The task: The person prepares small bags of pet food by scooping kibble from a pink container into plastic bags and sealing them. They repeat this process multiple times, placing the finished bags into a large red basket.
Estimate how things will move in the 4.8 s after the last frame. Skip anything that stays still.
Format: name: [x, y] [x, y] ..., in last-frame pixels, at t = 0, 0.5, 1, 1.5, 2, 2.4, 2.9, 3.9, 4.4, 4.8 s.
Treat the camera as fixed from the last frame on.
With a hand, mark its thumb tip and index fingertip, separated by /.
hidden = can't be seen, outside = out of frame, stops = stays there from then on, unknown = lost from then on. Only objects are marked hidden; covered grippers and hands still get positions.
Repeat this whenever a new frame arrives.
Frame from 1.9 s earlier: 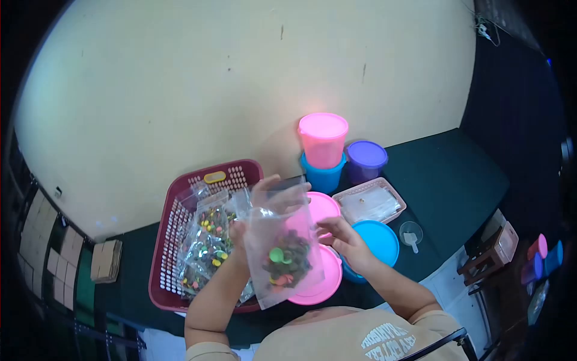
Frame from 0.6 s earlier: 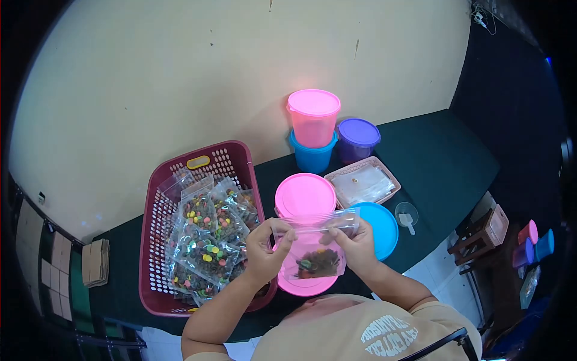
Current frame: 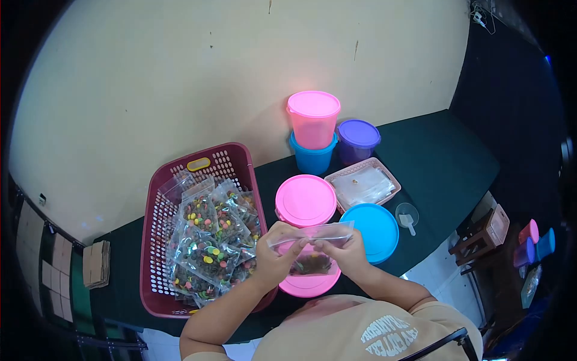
clear zip bag of kibble: [312, 251] [311, 252] [309, 248] [307, 236] [309, 229] [310, 233] [327, 226] [212, 234] [206, 222] hidden
left hand: [305, 243]/[305, 237] [306, 240]/[305, 237] [304, 237]/[300, 234] [299, 231]/[293, 232] [295, 228]/[288, 230] [291, 225]/[286, 230] [313, 246]/[310, 240] [171, 205]/[163, 194] [301, 228]/[300, 222] [318, 254]/[319, 245]
right hand: [316, 242]/[312, 236] [313, 241]/[310, 235] [310, 236]/[307, 230] [317, 225]/[316, 223] [331, 218]/[333, 217] [340, 215]/[341, 214] [351, 202]/[345, 199] [252, 216]/[259, 197] [365, 191]/[367, 192] [369, 208]/[364, 205]

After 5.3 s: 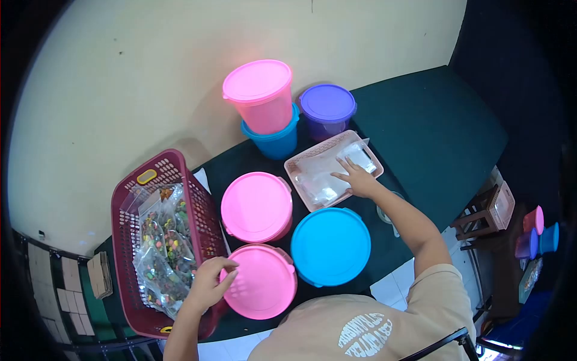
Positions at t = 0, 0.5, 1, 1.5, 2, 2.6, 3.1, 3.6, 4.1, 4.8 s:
clear zip bag: hidden hidden hidden hidden hidden [361, 202] [342, 243] [364, 153] [308, 262] [307, 293]
bunch of empty clear bags: [334, 171] [342, 154] [342, 161] [341, 165] [346, 164] [355, 161] [342, 194] [344, 168] [336, 174] [336, 174]
left hand: [235, 275]/[235, 266] [317, 253]/[315, 244] [338, 241]/[336, 232] [337, 237]/[332, 227] [349, 233]/[343, 224] [325, 253]/[311, 236] [302, 256]/[304, 241] [294, 280]/[289, 264] [333, 307]/[265, 304] [320, 320]/[290, 319]
right hand: [348, 192]/[333, 177] [348, 181]/[329, 169] [337, 164]/[328, 161] [349, 183]/[344, 176] [353, 168]/[352, 165] [373, 167]/[366, 172] [366, 207]/[352, 201] [372, 160]/[369, 163] [333, 248]/[329, 261] [334, 298]/[334, 297]

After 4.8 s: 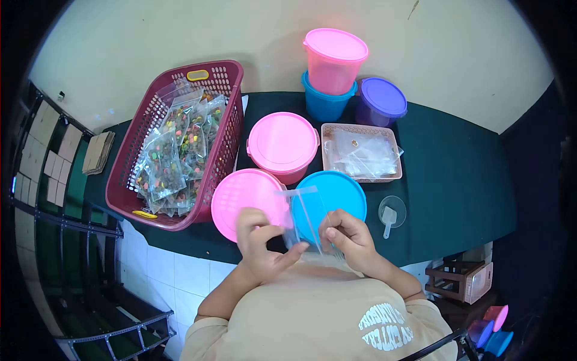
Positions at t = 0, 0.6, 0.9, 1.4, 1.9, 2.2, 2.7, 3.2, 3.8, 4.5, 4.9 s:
clear zip bag: [302, 217] [303, 207] [302, 211] [294, 198] [299, 225] [234, 247] [200, 252] [211, 242] [216, 254] stops
round pink lid: [249, 204] [249, 204] [249, 204] [249, 204] [249, 204] [249, 204] [249, 210] [289, 138] stops
blue lidded container: [328, 207] [328, 207] [328, 207] [328, 207] [328, 207] [328, 207] [328, 207] [328, 207] [328, 207] [365, 192] [401, 104]
left hand: [304, 242]/[281, 224] [312, 233]/[312, 228] [310, 228]/[309, 225] [298, 228]/[289, 229] [322, 262]/[329, 221] [277, 262]/[252, 222] [234, 269]/[202, 231] [229, 255]/[208, 221] [224, 279]/[224, 234] [227, 275]/[221, 231] [228, 273]/[217, 230]
right hand: [324, 232]/[321, 235] [308, 247]/[316, 236] [316, 235]/[321, 229] [326, 219]/[328, 214] [322, 231]/[308, 221] [290, 235]/[280, 225] [273, 241]/[269, 236] [297, 169]/[296, 164] [400, 228]/[410, 232] [410, 209]/[408, 201] [429, 129]/[427, 130]

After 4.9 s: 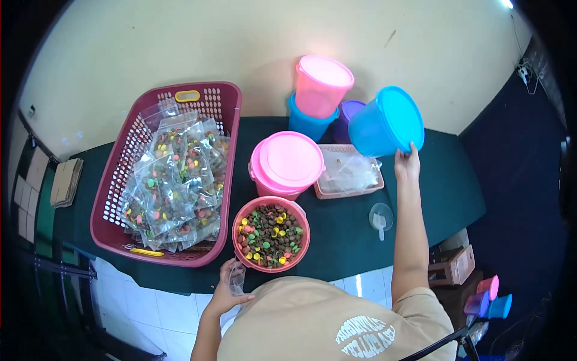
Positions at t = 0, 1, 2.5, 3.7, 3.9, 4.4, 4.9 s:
clear zip bag: [236, 280] [242, 292] [247, 278] [259, 273] [269, 275] [265, 278] [268, 269]
blue lidded container: [388, 124] [334, 49] stops
small translucent scoop: [380, 224] [380, 224] [380, 224] [308, 238] [293, 240] [286, 236] [296, 244]
left hand: [255, 301]/[232, 259] [271, 306]/[229, 273] [270, 290]/[240, 253] [278, 280]/[249, 250] [291, 282]/[261, 250] [290, 290]/[256, 251] [289, 279]/[259, 242]
right hand: [411, 142]/[408, 143] [359, 35]/[358, 41] [347, 183]/[354, 183] [330, 235]/[326, 231] [310, 240]/[305, 236] [298, 235]/[299, 232] [310, 234]/[311, 231]

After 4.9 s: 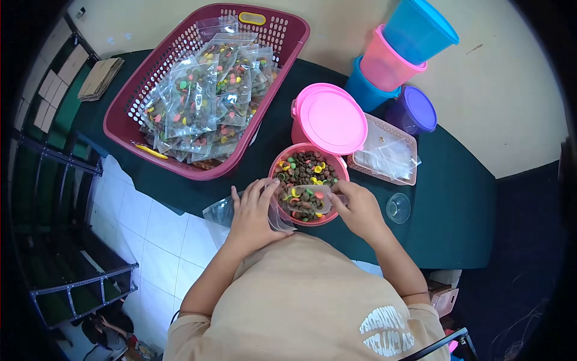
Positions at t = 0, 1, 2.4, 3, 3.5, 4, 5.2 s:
clear zip bag: [272, 215] [295, 208] [257, 203] [263, 205] [268, 197] [285, 202] [269, 198]
small translucent scoop: [314, 199] [317, 199] [319, 171] [311, 201] [323, 186] [297, 188] [400, 213]
left hand: [289, 234]/[275, 182] [314, 235]/[309, 175] [271, 218]/[261, 185] [276, 221]/[265, 184] [278, 210]/[269, 172] [304, 220]/[310, 162] [282, 219]/[281, 178]
right hand: [333, 195]/[334, 193] [329, 199]/[335, 189] [336, 196]/[338, 189] [329, 212]/[326, 212] [359, 192]/[353, 199] [324, 187]/[328, 178] [409, 226]/[411, 230]

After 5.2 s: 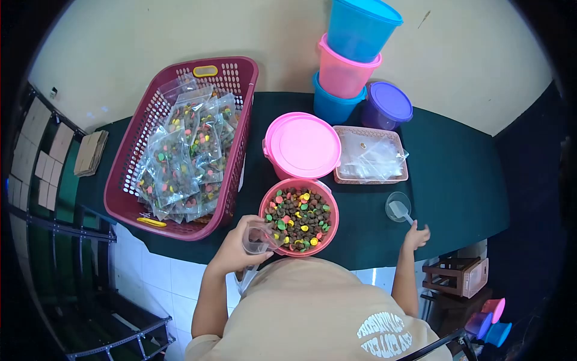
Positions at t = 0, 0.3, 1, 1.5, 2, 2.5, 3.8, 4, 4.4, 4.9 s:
clear zip bag: [255, 242] [254, 247] [242, 254] [247, 255] [252, 255] [262, 266] [329, 281] [339, 255] [345, 258] [352, 263]
round pink lid: [306, 146] [305, 146] [309, 177] [306, 201] [313, 212] [311, 212] [307, 217] stops
left hand: [272, 257]/[262, 221] [269, 262]/[258, 226] [253, 272]/[246, 236] [259, 272]/[253, 234] [268, 268]/[250, 233] [281, 276]/[253, 244] [340, 310]/[327, 254] [330, 270]/[306, 239] [316, 258]/[314, 257] [346, 263]/[340, 261]
right hand: [413, 221]/[416, 223] [330, 184]/[331, 168] [321, 217]/[322, 211] [318, 243]/[319, 239] [329, 249]/[331, 246] [335, 242]/[336, 238] [338, 279]/[324, 253] [343, 258]/[342, 240] [364, 243]/[361, 237] [365, 253]/[365, 247]

